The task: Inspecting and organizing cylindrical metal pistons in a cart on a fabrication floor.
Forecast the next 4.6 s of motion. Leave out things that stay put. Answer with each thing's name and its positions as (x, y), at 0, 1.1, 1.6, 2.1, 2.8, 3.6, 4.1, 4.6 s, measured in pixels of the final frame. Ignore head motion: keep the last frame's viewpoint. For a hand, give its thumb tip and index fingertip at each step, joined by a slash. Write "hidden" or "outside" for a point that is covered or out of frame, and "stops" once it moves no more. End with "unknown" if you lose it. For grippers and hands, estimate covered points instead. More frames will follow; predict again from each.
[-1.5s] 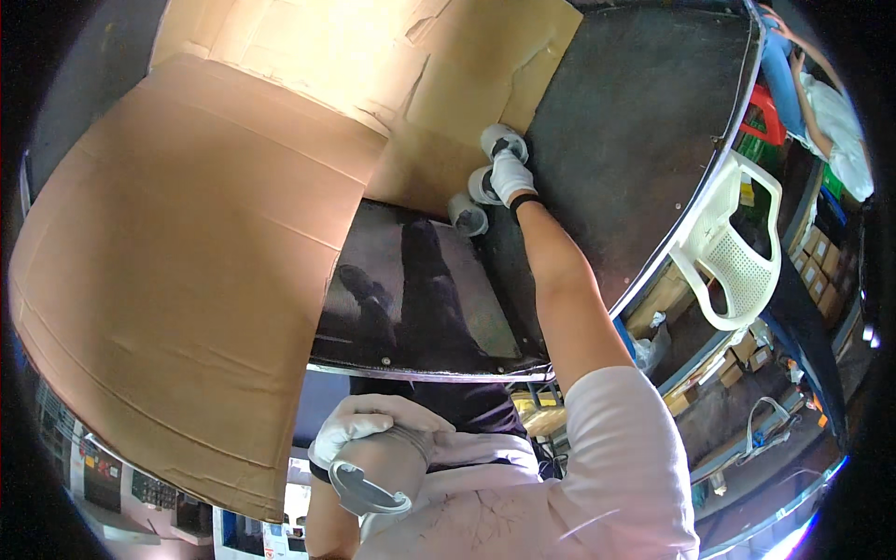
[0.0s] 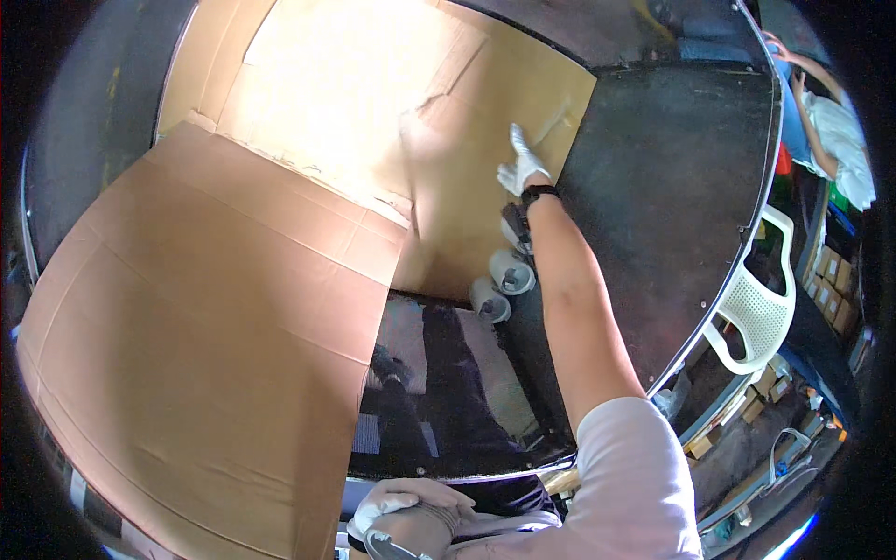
silver metal piston: (409, 535) (414, 536) (421, 531) (429, 494) (535, 216) (511, 195) (625, 135) hidden
flat cardboard piece: (469, 140) (414, 141) (372, 142) (372, 142) (372, 142) (372, 142) (372, 142) hidden
left hand: (394, 503)/(430, 503) (410, 504)/(450, 502) (402, 482)/(446, 483) (439, 460)/(459, 446) (439, 434)/(434, 401) (450, 442)/(461, 416) (483, 450)/(492, 435) (393, 501)/(386, 492)
right hand: (497, 128)/(500, 155) (449, 107)/(459, 105) (413, 78)/(423, 77) (440, 489)/(403, 451) (554, 220)/(550, 223) (523, 198)/(522, 205) (603, 153)/(598, 152) (466, 462)/(481, 446)

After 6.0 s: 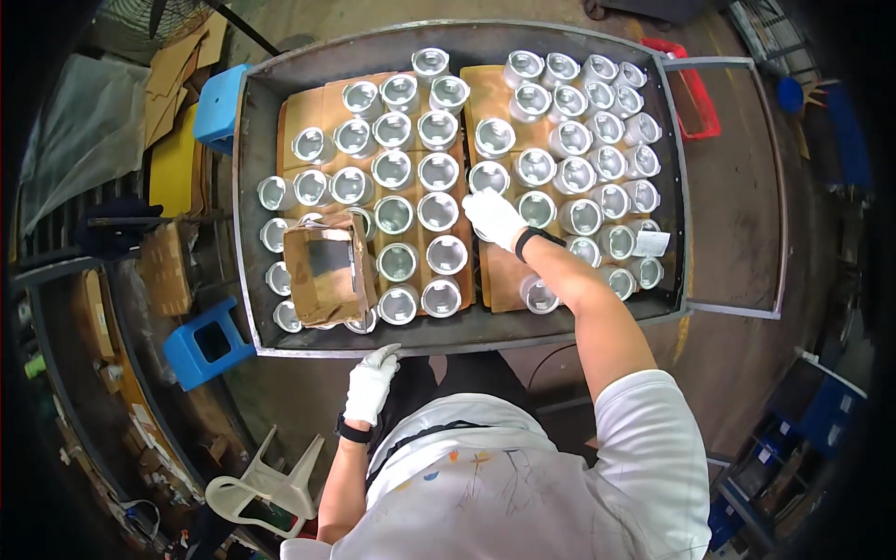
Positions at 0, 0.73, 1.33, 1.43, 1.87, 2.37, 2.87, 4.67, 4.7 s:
silver metal piston: (484, 228) (493, 239) (495, 225) (479, 242) (572, 349) (591, 390) (582, 395) outside outside
silver metal piston: (489, 179) (489, 179) (499, 181) (483, 204) (545, 306) (568, 358) (565, 356) outside outside
silver metal piston: (493, 137) (493, 137) (493, 137) (493, 137) (493, 137) (497, 138) (501, 141) (428, 527) (428, 526)
left hand: (394, 359)/(398, 347) (400, 342)/(404, 329) (279, 257)/(292, 243) (267, 215)/(280, 203) (490, 130)/(490, 112) (489, 127)/(489, 126) (483, 126)/(475, 119) (432, 508)/(432, 492) (437, 505)/(432, 493)
right hand: (476, 216)/(474, 214) (490, 219)/(489, 216) (480, 206)/(478, 209) (482, 213)/(473, 218) (557, 351)/(550, 341) (571, 392)/(564, 394) (558, 405)/(558, 400) outside outside

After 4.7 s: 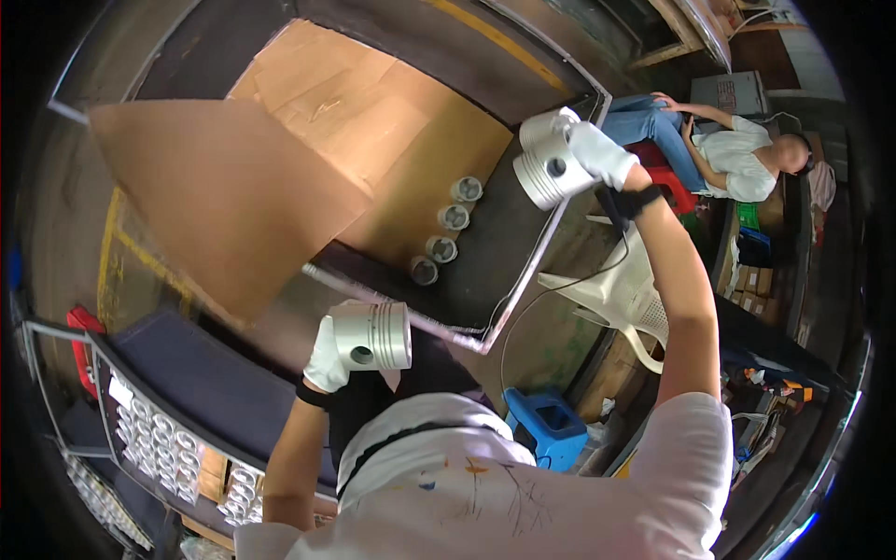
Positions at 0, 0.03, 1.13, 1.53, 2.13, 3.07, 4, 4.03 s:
silver metal piston: (552, 174) (552, 160) (485, 163) (485, 171) stops
silver metal piston: (545, 132) (545, 121) (502, 144) (498, 145) stops
silver metal piston: (372, 336) (379, 326) (391, 278) (389, 292) (393, 282) (402, 262) (516, 123) (514, 125)
left hand: (359, 329)/(365, 312) (356, 317)/(369, 306) (408, 288)/(395, 280) (407, 302)/(391, 286) (414, 285)/(396, 277) (395, 264)/(383, 253) (383, 295)/(391, 258) (382, 291)/(391, 256)
right hand: (562, 149)/(556, 143) (559, 136)/(551, 134) (496, 159)/(495, 155) (496, 158)/(494, 159) (497, 168)/(498, 164) (411, 250)/(409, 240) (522, 124)/(528, 130) (520, 127)/(526, 132)

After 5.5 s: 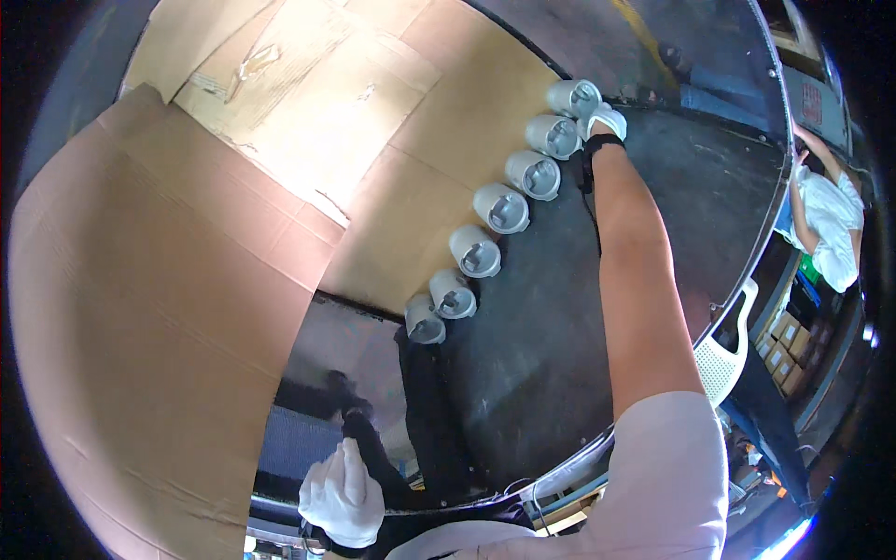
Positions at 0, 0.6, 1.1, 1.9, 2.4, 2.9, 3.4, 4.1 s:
silver metal piston: (475, 252) (475, 252) (475, 252) (475, 252) (475, 252) (414, 283) (476, 273) (450, 313)
silver metal piston: (501, 209) (501, 209) (501, 209) (509, 191) (506, 206) stops
silver metal piston: (574, 98) (575, 119) stops
left hand: (351, 468)/(350, 443) (364, 451)/(354, 433) (370, 449)/(361, 436) (361, 459)/(358, 452) (366, 459)/(363, 453) (350, 465)/(343, 456) (367, 464)/(358, 455) (357, 458)/(354, 450)
right hand: (586, 117)/(598, 114) (644, 98)/(617, 112) (530, 353)/(529, 350) (515, 216)/(528, 207) (525, 208)/(528, 210) (468, 262)/(475, 256) (500, 243)/(505, 241) (530, 184)/(534, 174)

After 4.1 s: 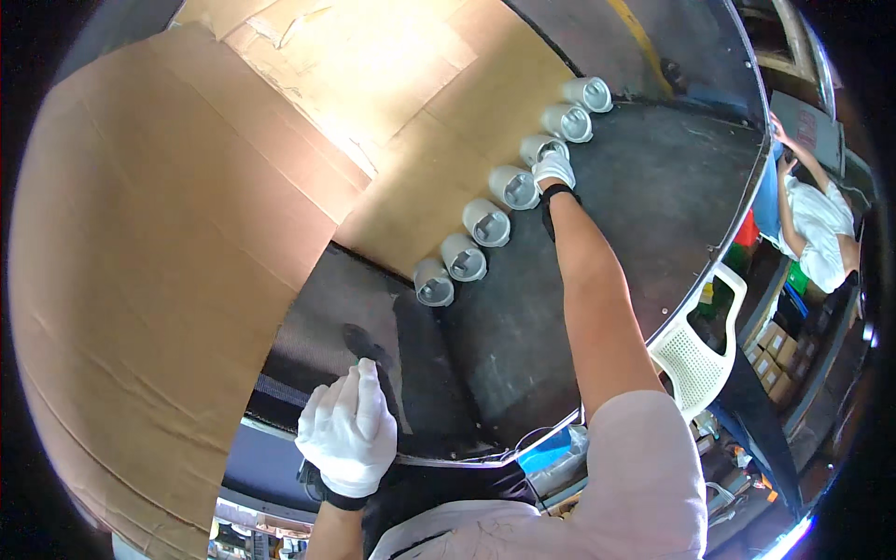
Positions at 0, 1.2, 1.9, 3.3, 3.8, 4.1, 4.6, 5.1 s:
small open cardboard box: hidden (286, 543) (286, 527) (321, 499) (312, 531) stops
silver metal piston: hidden (257, 522) (229, 487) (227, 504) (231, 522) (226, 527) (235, 543) (234, 544)
left hand: (364, 388)/(370, 363) (278, 516)/(269, 503) (315, 522)/(320, 517) (344, 513)/(351, 502) (251, 539)/(235, 525) (242, 536)/(223, 523) (245, 549)/(227, 536) (244, 547)/(229, 534)
right hand: (541, 164)/(545, 157) (324, 558)/(322, 538) (218, 488)/(212, 476) (209, 499)/(214, 498) (220, 511)/(227, 508) (215, 520)/(222, 519) (221, 538)/(219, 531) (222, 546)/(223, 537)

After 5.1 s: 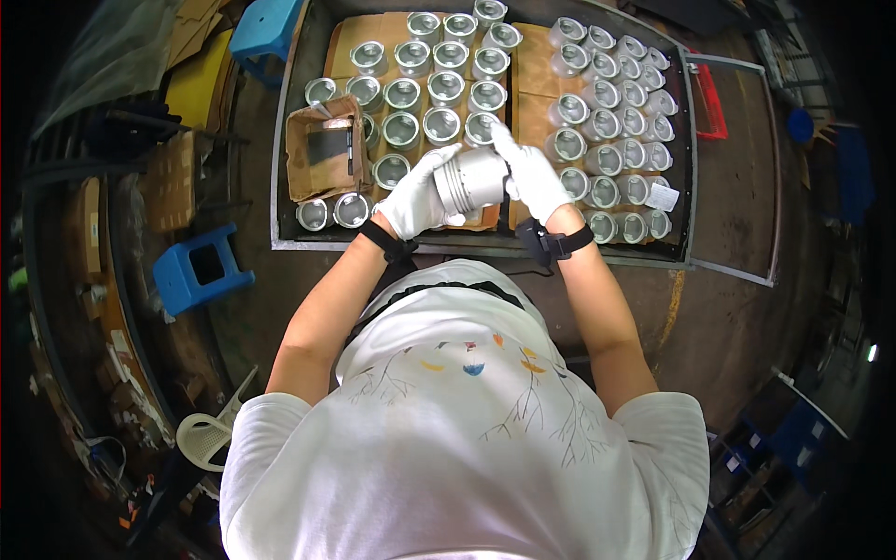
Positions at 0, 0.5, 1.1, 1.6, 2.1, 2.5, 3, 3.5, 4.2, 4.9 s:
silver metal piston: (470, 181) (430, 164) (475, 203) (484, 213) (477, 216) stops
silver metal piston: (488, 171) (488, 171) (488, 171) (488, 171) (488, 174) (506, 179) (506, 183) (485, 181) (471, 175) (458, 185)
left hand: (448, 147)/(478, 158) (416, 144)/(449, 151) (455, 192)/(475, 176) (399, 203)/(409, 193) (376, 208)/(389, 201) (383, 203)/(396, 196) (475, 166)/(497, 194) (464, 161)/(500, 177) (448, 146)/(483, 156) (439, 154)/(471, 164)
right hand: (497, 131)/(491, 165) (531, 144)/(513, 176) (487, 207)/(471, 219) (490, 201)/(491, 203) (486, 187)/(487, 188) (507, 178)/(505, 176) (527, 189)/(522, 189) (514, 189)/(498, 184) (500, 190)/(507, 186) (526, 130)/(508, 166)

